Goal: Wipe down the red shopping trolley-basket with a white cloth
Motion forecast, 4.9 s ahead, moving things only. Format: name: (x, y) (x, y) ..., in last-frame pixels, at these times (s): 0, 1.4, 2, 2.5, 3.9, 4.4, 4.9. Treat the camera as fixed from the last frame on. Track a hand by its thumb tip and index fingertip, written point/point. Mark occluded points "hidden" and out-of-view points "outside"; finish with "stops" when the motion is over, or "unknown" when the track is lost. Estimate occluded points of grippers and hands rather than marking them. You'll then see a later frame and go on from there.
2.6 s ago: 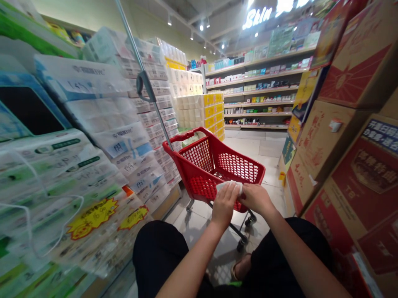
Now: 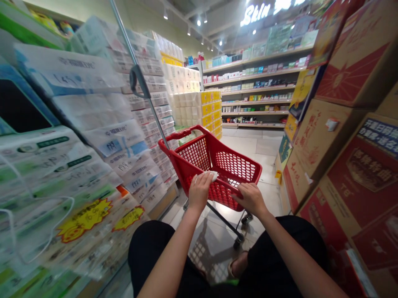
white cloth: (210, 176) (211, 177) (234, 194) (233, 195) (207, 176) (218, 178) (201, 177)
left hand: (208, 185)/(215, 174) (210, 185)/(215, 175) (237, 205)/(244, 193) (240, 204)/(244, 193) (208, 184)/(214, 173) (220, 187)/(226, 176) (204, 187)/(209, 173)
right hand: (235, 193)/(240, 195) (246, 200)/(251, 192) (241, 199)/(244, 194) (241, 198)/(244, 195) (232, 193)/(237, 193) (235, 190)/(238, 185) (233, 189)/(240, 188)

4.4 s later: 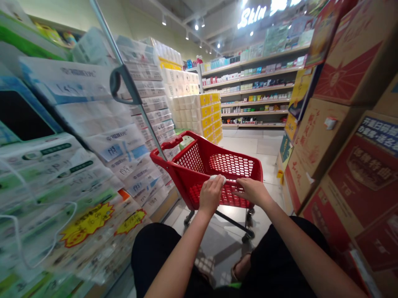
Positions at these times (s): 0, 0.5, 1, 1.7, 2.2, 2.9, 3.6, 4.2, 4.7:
white cloth: (218, 180) (201, 179) (191, 175) (191, 175) (214, 183) (219, 183) (207, 178) (213, 182) (202, 177)
left hand: (220, 189)/(225, 178) (204, 189)/(209, 175) (193, 185)/(199, 171) (193, 185)/(199, 171) (217, 193)/(223, 180) (224, 191)/(226, 180) (209, 187)/(213, 176) (214, 190)/(220, 178) (201, 185)/(205, 173)

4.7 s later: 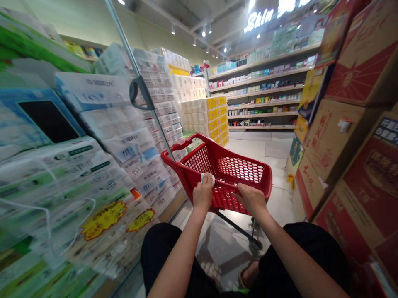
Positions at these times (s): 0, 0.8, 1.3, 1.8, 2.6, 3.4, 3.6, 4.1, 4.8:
red shopping trolley: (218, 176) (217, 176) (215, 176) (212, 176) (212, 174) (208, 174) (208, 174) (211, 175) (214, 175)
white cloth: (208, 179) (218, 183) (215, 184) (227, 192) (218, 184) (221, 199) (226, 201) (220, 189) (219, 183)
left hand: (208, 186)/(211, 174) (217, 194)/(223, 179) (210, 194)/(218, 179) (224, 201)/(232, 187) (217, 194)/(223, 181) (221, 208)/(226, 194) (225, 211)/(232, 198) (219, 198)/(225, 185) (216, 194)/(223, 180)
right hand: (235, 193)/(241, 192) (245, 197)/(253, 196) (234, 198)/(243, 199) (234, 198)/(239, 198) (241, 204)/(247, 199) (229, 205)/(232, 202) (233, 204)/(234, 202) (233, 204)/(240, 200) (241, 197)/(248, 195)

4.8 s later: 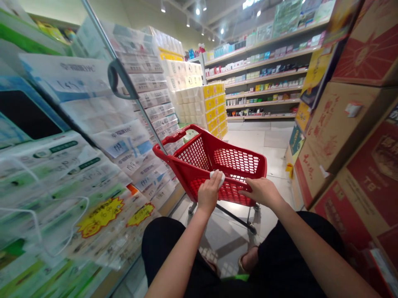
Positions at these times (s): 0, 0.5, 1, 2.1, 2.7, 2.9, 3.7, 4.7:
white cloth: (218, 176) (210, 175) (200, 172) (196, 171) (199, 171) (221, 179) (229, 177) (213, 177)
left hand: (215, 187)/(221, 173) (204, 185)/(214, 170) (195, 181)/(204, 167) (197, 181)/(201, 165) (199, 182)/(204, 167) (219, 188)/(224, 173) (227, 186)/(233, 171) (209, 186)/(217, 171)
right hand: (241, 190)/(248, 187) (230, 185)/(236, 184) (238, 183)/(245, 182) (233, 184)/(239, 185) (230, 183)/(236, 184) (230, 183)/(234, 184) (248, 185)/(249, 185) (238, 195)/(242, 187)

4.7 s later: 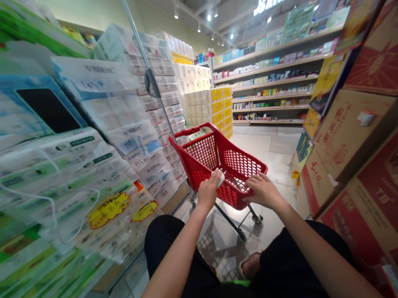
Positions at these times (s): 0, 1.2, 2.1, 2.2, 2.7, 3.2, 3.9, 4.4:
white cloth: (218, 178) (213, 185) (214, 196) (216, 197) (228, 200) (220, 192) (221, 195) (243, 187)
left hand: (214, 186)/(222, 172) (211, 197)/(216, 180) (223, 210)/(220, 189) (226, 210)/(219, 189) (217, 201)/(220, 185) (215, 199)/(219, 185) (215, 204)/(218, 190) (223, 201)/(219, 190)
right hand: (243, 198)/(247, 190) (237, 190)/(243, 187) (234, 192)/(229, 187) (234, 191)/(228, 187) (237, 195)/(228, 190) (219, 197)/(220, 186) (226, 202)/(218, 193) (245, 193)/(239, 184)

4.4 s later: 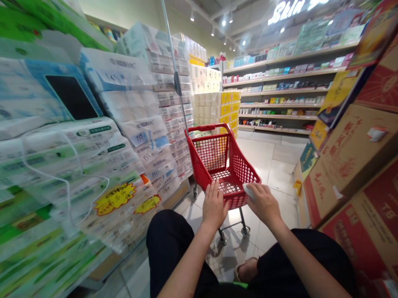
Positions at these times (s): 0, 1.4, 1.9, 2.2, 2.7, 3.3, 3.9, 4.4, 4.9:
red shopping trolley: (223, 167) (215, 170) (215, 168) (216, 169) (224, 169) (227, 171) stops
white cloth: (249, 190) (224, 200) (230, 178) (226, 196) (232, 184) (245, 175) (222, 195) (228, 188) (247, 175)
left hand: (228, 201)/(225, 190) (219, 194)/(221, 187) (229, 204)/(219, 202) (225, 203)/(218, 203) (229, 204)/(217, 201) (223, 202)/(217, 196) (221, 203)/(216, 204) stops
right hand: (251, 196)/(245, 186) (230, 206)/(219, 199) (235, 182)/(228, 179) (228, 203)/(223, 200) (237, 188)/(230, 182) (251, 181)/(242, 172) (231, 198)/(221, 191) (236, 194)/(225, 184) (251, 177)/(244, 168)

